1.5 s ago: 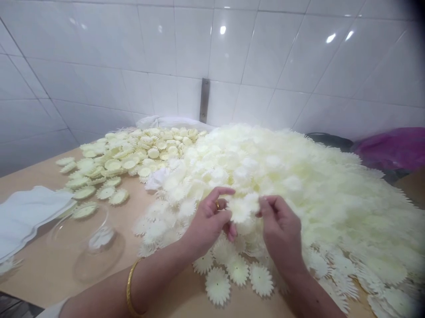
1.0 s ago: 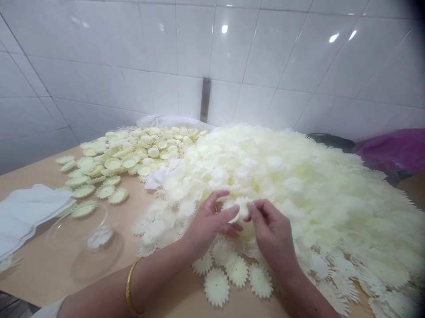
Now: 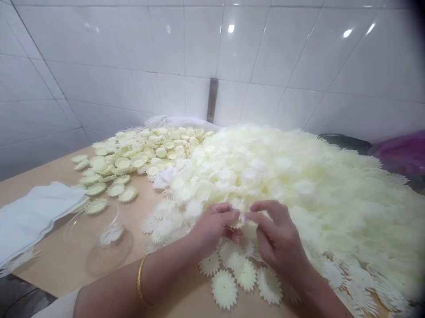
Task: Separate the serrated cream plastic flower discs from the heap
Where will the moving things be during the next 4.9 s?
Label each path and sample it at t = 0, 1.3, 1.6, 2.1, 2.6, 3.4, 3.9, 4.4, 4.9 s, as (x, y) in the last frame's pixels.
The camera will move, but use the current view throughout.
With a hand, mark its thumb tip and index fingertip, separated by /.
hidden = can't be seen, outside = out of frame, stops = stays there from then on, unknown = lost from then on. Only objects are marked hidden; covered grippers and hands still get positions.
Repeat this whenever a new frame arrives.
stack of serrated cream flower discs: (238, 217) (242, 223) (241, 223) (239, 221) (240, 222) (243, 230) (243, 229) (245, 230) (246, 219)
left hand: (246, 209)/(240, 218) (248, 218)/(245, 226) (248, 219)/(242, 224) (244, 207)/(242, 222) (244, 214)/(239, 224) (252, 225)/(249, 232) (251, 223)/(248, 231) (253, 226)/(250, 231) (250, 219)/(245, 226)
right hand: (263, 225)/(245, 217) (253, 215)/(249, 225) (257, 211)/(255, 220) (253, 223)/(245, 228) (254, 222)/(244, 220) (254, 224)/(250, 235) (250, 223)/(247, 234) (255, 224)/(252, 235) (261, 206)/(254, 211)

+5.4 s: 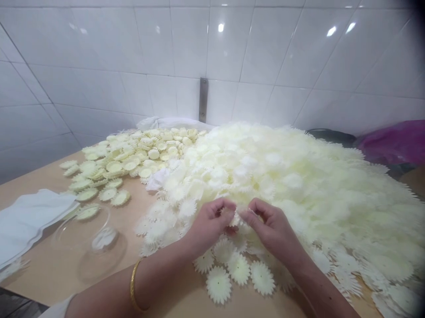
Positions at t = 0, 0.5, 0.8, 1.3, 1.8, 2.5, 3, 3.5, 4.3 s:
stack of serrated cream flower discs: (236, 218) (230, 224) (227, 218) (231, 212) (232, 217) (234, 213) (229, 215) (221, 215) (224, 226)
left hand: (238, 214)/(239, 212) (239, 215)/(238, 214) (235, 211)/(231, 214) (237, 215)/(237, 217) (238, 211)/(231, 225) (238, 209)/(231, 221) (236, 209)/(217, 221) (233, 204)/(218, 219) (230, 199)/(233, 201)
right hand: (243, 210)/(253, 224) (243, 212)/(239, 219) (244, 213)/(240, 218) (248, 214)/(238, 215) (244, 210)/(244, 220) (247, 204)/(245, 213) (237, 217)/(234, 220) (256, 205)/(254, 212) (223, 234)/(228, 235)

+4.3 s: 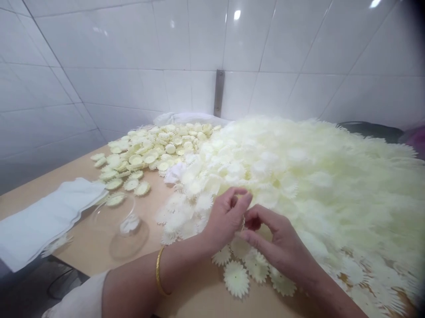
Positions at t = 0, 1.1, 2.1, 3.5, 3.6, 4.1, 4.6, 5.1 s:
stack of serrated cream flower discs: (242, 221) (241, 212) (249, 208) (248, 213) (248, 213) (246, 214) (252, 217) (254, 209)
left hand: (250, 194)/(252, 196) (250, 200)/(240, 214) (259, 213)/(252, 213) (250, 194)/(254, 225) (250, 195)/(252, 225) (250, 197)/(255, 223) (262, 203)/(262, 225) (258, 206)/(261, 219)
right hand: (243, 229)/(247, 230) (255, 218)/(248, 219) (283, 197)/(286, 210) (258, 221)/(255, 231) (256, 221)/(255, 231) (257, 219)/(254, 228) (260, 221)/(257, 227) (264, 211)/(264, 221)

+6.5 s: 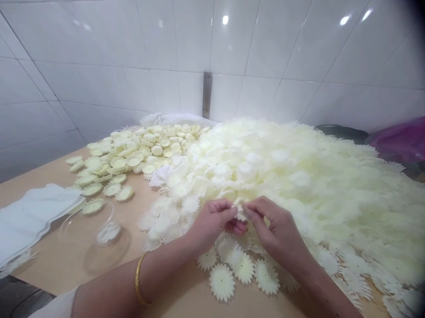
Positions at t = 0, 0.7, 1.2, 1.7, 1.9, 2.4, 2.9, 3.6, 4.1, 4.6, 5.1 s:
stack of serrated cream flower discs: (240, 210) (241, 207) (238, 204) (236, 213) (236, 208) (243, 217) (242, 221) (233, 222) (248, 206) (283, 221) (271, 223)
left hand: (243, 208)/(241, 215) (239, 207)/(234, 213) (234, 207)/(229, 211) (237, 214)/(230, 210) (237, 214)/(235, 204) (233, 222)/(240, 209) (245, 211)/(239, 221) (238, 204)/(236, 216) (249, 198)/(242, 208) (286, 221)/(279, 218) (277, 222)/(268, 218)
right hand: (248, 209)/(242, 215) (257, 207)/(252, 212) (272, 199)/(267, 203) (246, 220)/(234, 215) (249, 213)/(239, 207) (252, 205)/(252, 214) (246, 207)/(253, 220) (245, 207)/(249, 220) (317, 192)/(313, 198) (301, 212)/(291, 212) (287, 228)/(277, 227)

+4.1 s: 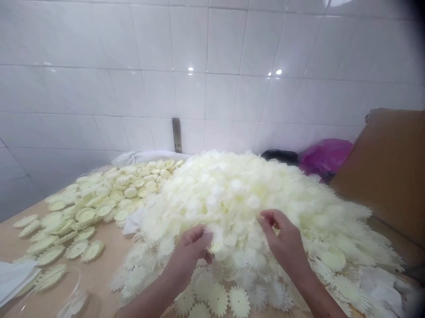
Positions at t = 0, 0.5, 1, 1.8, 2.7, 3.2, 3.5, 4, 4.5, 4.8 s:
stack of serrated cream flower discs: (214, 239) (243, 247) (235, 251) (226, 240) (229, 239) (230, 239) (229, 237) (229, 244) (223, 239) (223, 242)
left hand: (214, 232)/(211, 242) (243, 246)/(241, 244) (239, 249)/(234, 246) (227, 240)/(225, 238) (226, 244)/(223, 234) (225, 245)/(223, 233) (224, 241)/(221, 231) (232, 239)/(232, 244) (226, 235)/(224, 253) (223, 230)/(228, 253)
right hand: (261, 217)/(261, 222) (253, 236)/(248, 236) (245, 253)/(238, 253) (233, 243)/(227, 250) (237, 235)/(236, 239) (255, 223)/(253, 228) (250, 222)/(254, 221) (237, 238)/(237, 246) (233, 244)/(227, 244) (231, 246)/(226, 250)

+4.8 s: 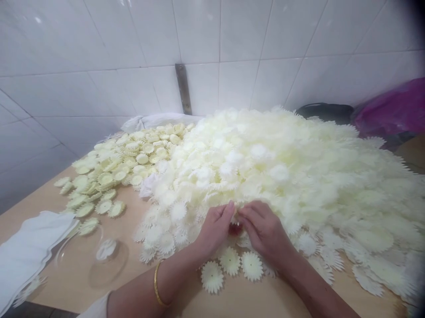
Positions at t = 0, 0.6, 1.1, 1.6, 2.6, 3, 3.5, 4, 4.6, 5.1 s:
left hand: (237, 203)/(241, 225) (240, 206)/(245, 223) (248, 216)/(246, 229) (247, 214)/(246, 229) (242, 212)/(237, 224) (237, 205)/(228, 221) (248, 217)/(247, 224) (239, 206)/(241, 223) (242, 213)/(243, 222) (238, 209)/(237, 217)
right hand: (245, 218)/(238, 222) (246, 217)/(236, 213) (249, 219)/(241, 225) (247, 218)/(243, 226) (252, 215)/(242, 210) (244, 218)/(237, 212) (250, 216)/(240, 215) (249, 215)/(246, 224) (251, 210)/(253, 220) (269, 202)/(267, 210)

